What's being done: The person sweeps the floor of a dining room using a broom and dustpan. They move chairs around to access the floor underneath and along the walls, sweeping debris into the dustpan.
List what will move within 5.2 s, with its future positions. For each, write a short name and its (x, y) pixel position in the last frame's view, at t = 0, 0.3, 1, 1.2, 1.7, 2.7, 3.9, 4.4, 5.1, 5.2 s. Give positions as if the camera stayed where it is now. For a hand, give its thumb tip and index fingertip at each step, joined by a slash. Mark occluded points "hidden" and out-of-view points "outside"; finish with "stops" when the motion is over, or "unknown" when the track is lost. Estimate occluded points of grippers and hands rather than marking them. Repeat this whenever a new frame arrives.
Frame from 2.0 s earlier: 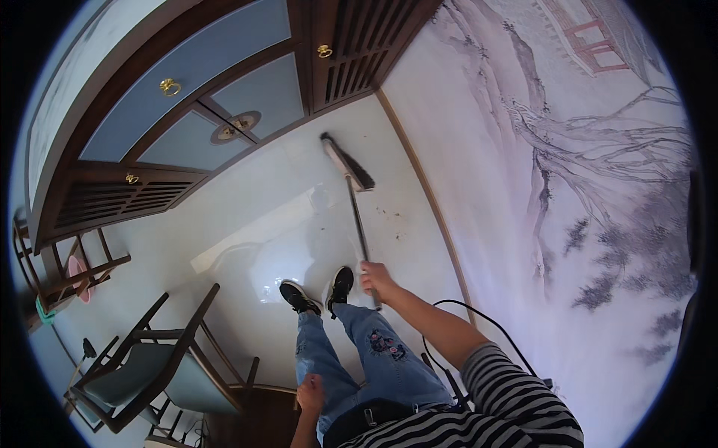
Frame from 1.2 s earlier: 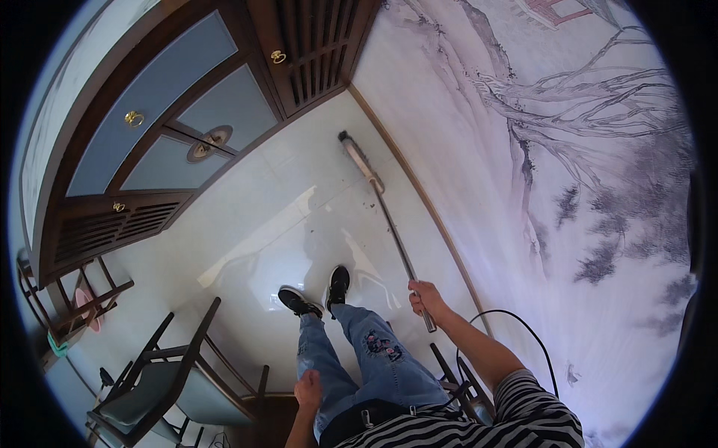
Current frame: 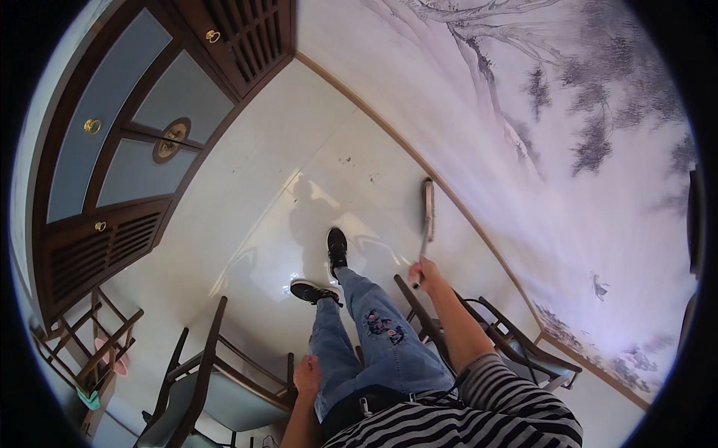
broom with metal handle: (426, 230) (346, 210) (349, 174) (313, 164) (221, 264) (290, 250) (206, 255) (175, 309) (238, 277) (215, 298)
left hand: (314, 358)/(315, 360) (311, 366)/(313, 370) (321, 365)/(323, 368) (325, 369)/(328, 371) (319, 370)/(323, 370) (328, 377)/(332, 378) (287, 379)/(293, 377) (279, 380)/(286, 378) stops
right hand: (417, 257)/(412, 267) (322, 260)/(315, 272) (346, 217)/(347, 228) (304, 198)/(303, 210) (259, 306)/(269, 313) (289, 294)/(288, 303) (228, 294)/(232, 301) (225, 333)/(236, 338) (254, 297)/(254, 303) (236, 329)/(238, 336)

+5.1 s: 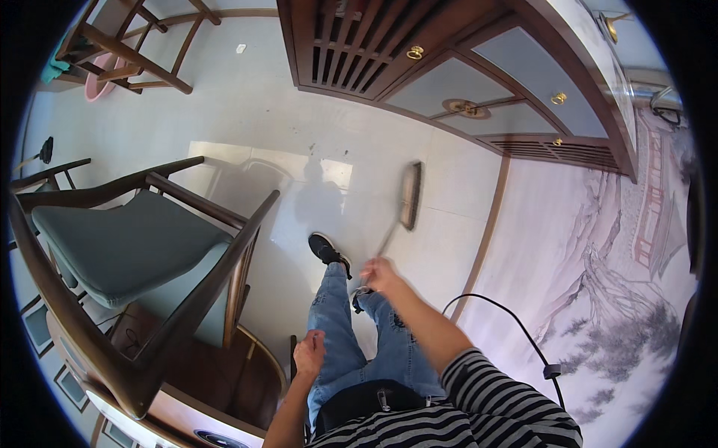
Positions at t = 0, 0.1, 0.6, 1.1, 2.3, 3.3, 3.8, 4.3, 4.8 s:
broom with metal handle: (392, 232) (354, 216) (240, 172) (414, 178) (177, 136) (258, 88) (208, 108) (219, 125) (223, 148)
wooden armchair with teal cushions: (157, 263) (157, 263) (157, 263) (157, 263) (178, 266) (206, 280) (240, 271) (259, 269) (295, 303)
left hand: (321, 335)/(321, 336) (318, 333)/(319, 335) (299, 333)/(303, 333) (298, 324)/(303, 325) (226, 313)/(213, 322) (274, 381)/(268, 387) (345, 376)/(337, 386) (375, 367)/(366, 382) (424, 383)/(415, 396)
right hand: (375, 254)/(376, 260) (327, 254)/(326, 262) (270, 211)/(271, 227) (407, 205)/(412, 210) (191, 144)/(194, 142) (307, 87)/(311, 91) (264, 79)/(272, 78) (251, 96)/(256, 89) (253, 112)/(261, 107)

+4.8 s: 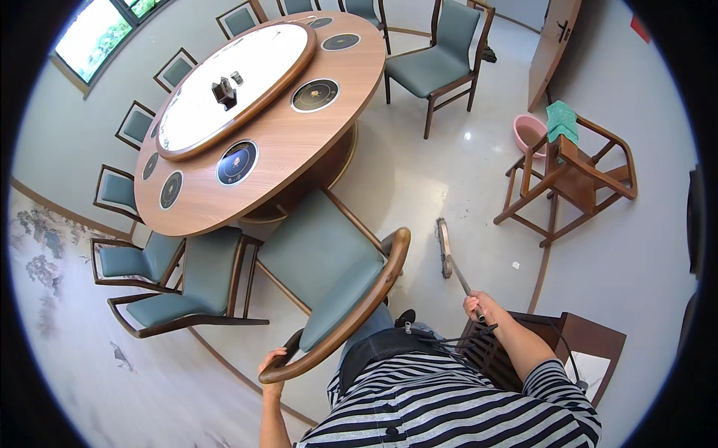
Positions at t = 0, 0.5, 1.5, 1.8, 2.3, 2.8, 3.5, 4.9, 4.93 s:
broom with metal handle: (457, 271) (457, 290) (437, 251) (489, 206) (485, 179) (397, 175) (466, 130) (385, 126) (383, 133)
wooden armchair with teal cushions: (328, 274) (324, 285) (310, 306) stops
left hand: (294, 362)/(285, 354) (270, 373)/(261, 363) (316, 353)/(302, 352) (305, 369)/(294, 376) (346, 288)/(331, 286) (394, 268)/(390, 269) (409, 205)/(407, 210) (427, 232)/(420, 237) (427, 231)/(420, 236)
right hand: (470, 291)/(473, 299) (478, 318)/(479, 327) (452, 262)/(453, 265) (504, 217)/(503, 219) (502, 206)/(502, 211) (421, 196)/(427, 198) (485, 141)/(488, 141) (389, 143)/(391, 149) (390, 148)/(392, 154)

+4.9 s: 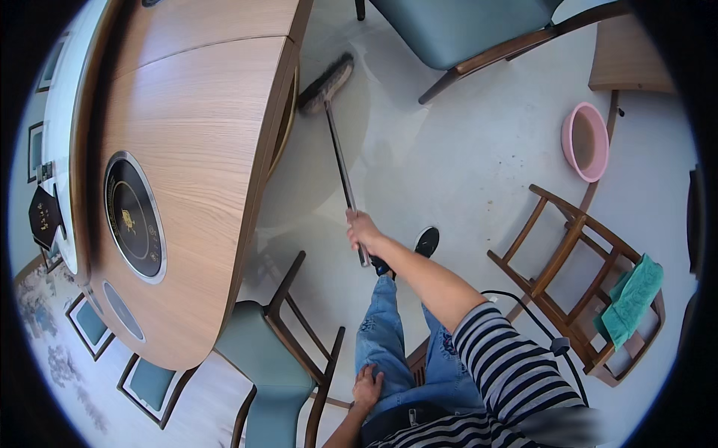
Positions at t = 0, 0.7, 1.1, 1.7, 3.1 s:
broom with metal handle: (338, 152) (356, 245) (351, 207) (527, 229) (409, 83)
left hand: (382, 374)/(374, 366) (377, 364)/(371, 357) (369, 364)/(364, 357) (377, 354)/(372, 345) (354, 277)/(348, 268)
right hand: (348, 204)/(350, 216) (405, 311)/(410, 318) (387, 244)/(393, 252) (535, 300)/(533, 307) (469, 188)/(471, 196)

